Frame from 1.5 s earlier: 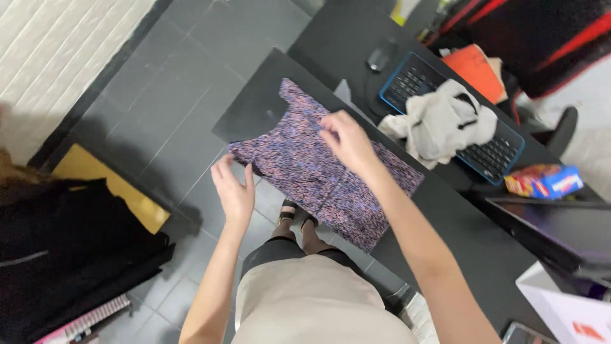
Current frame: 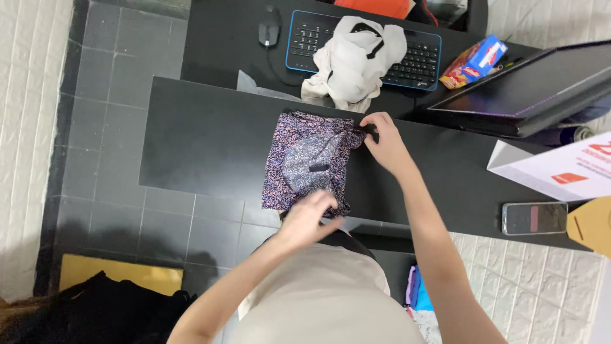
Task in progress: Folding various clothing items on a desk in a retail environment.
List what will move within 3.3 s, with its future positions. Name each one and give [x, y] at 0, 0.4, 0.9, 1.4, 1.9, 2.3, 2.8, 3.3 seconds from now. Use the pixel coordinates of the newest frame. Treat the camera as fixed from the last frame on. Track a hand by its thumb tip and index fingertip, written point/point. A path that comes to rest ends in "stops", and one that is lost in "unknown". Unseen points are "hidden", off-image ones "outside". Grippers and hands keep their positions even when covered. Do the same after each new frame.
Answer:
purple speckled top: [310, 162] [314, 164] [335, 177] [339, 188] [374, 291] outside outside outside
left hand: [339, 218]/[334, 207] [298, 146]/[302, 129] [303, 167]/[287, 146] [322, 166]/[314, 168] [362, 285]/[368, 264] outside outside [422, 340]/[425, 330]
right hand: [367, 137]/[361, 126] [334, 205]/[326, 195] [377, 198]/[388, 190] [359, 208]/[367, 200] [388, 327]/[391, 321] outside outside outside

